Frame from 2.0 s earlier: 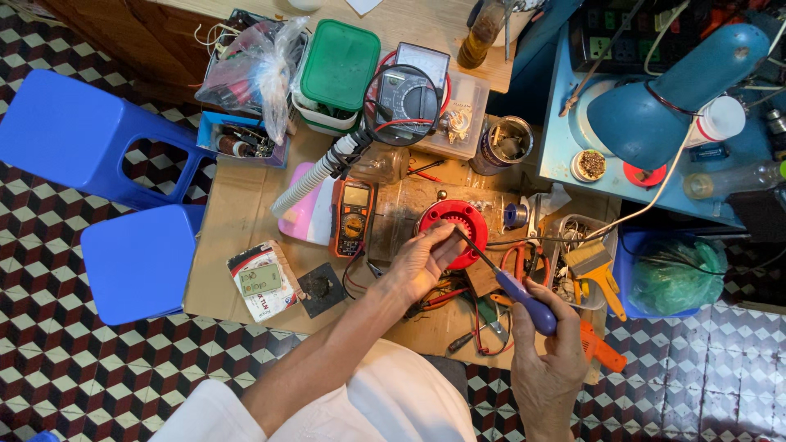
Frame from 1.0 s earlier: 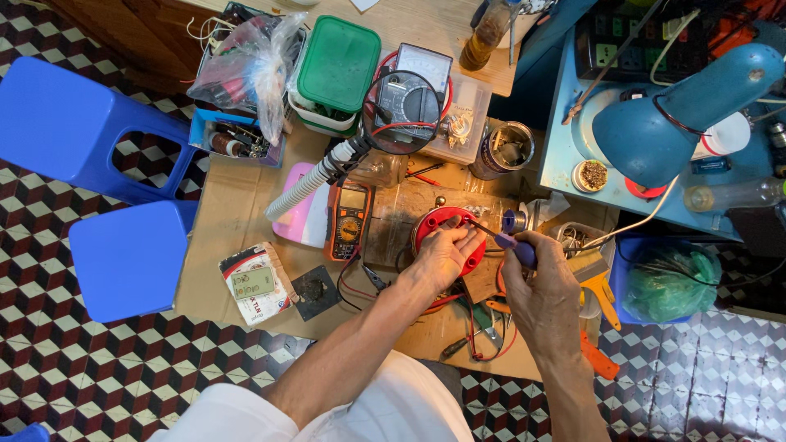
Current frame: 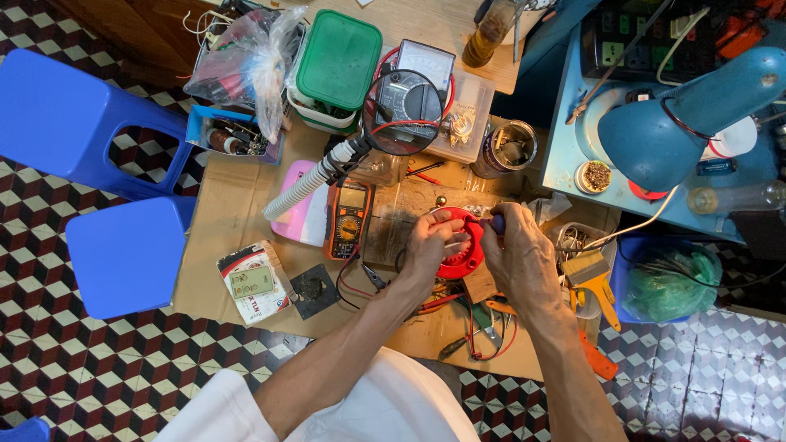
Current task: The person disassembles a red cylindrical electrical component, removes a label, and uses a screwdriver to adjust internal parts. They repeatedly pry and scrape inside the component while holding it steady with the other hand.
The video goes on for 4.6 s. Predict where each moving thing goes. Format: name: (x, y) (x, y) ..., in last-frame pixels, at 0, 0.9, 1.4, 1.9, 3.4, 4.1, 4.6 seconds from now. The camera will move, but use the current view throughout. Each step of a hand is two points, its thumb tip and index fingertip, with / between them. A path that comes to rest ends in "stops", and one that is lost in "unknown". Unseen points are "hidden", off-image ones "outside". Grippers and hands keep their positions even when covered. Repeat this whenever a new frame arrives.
red cylindrical electrical component: (453, 243) (453, 248) (453, 248) (455, 250) (466, 257) stops
left hand: (455, 223)/(451, 213) (474, 224)/(471, 213) (474, 221)/(471, 210) (481, 217)/(482, 197) (497, 222)/(500, 207) (496, 221)/(495, 207) (490, 218)/(491, 205)
right hand: (484, 224)/(498, 212) (484, 221)/(502, 217) (476, 218)/(493, 210) (479, 219)/(493, 216) (491, 228)/(506, 224) (487, 225)/(518, 214) (494, 230)/(514, 215)

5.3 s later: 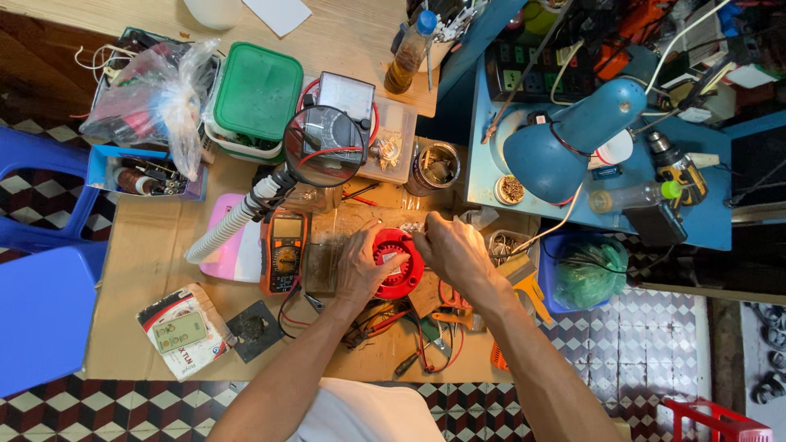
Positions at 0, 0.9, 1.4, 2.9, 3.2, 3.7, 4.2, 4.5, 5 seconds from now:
left hand: (416, 250)/(385, 208) (405, 251)/(373, 218) (400, 236)/(397, 227) stops
right hand: (416, 231)/(435, 237) (409, 245)/(416, 235) (412, 257)/(403, 237) (411, 240)/(425, 240) (415, 243)/(423, 239) (413, 239)/(419, 236) (413, 235)/(418, 236) (413, 243)/(414, 238) (415, 243)/(413, 235)

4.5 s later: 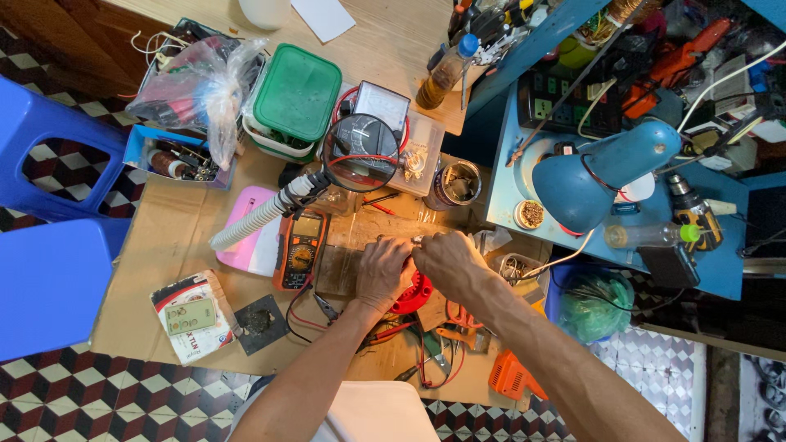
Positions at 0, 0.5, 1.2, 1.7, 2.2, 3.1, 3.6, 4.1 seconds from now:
right hand: (429, 260)/(430, 255) (432, 260)/(430, 252) (423, 254)/(425, 249) (443, 270)/(431, 249) (416, 255)/(433, 252) (415, 256)/(446, 256) (424, 261)/(444, 263) (427, 268)/(434, 251)

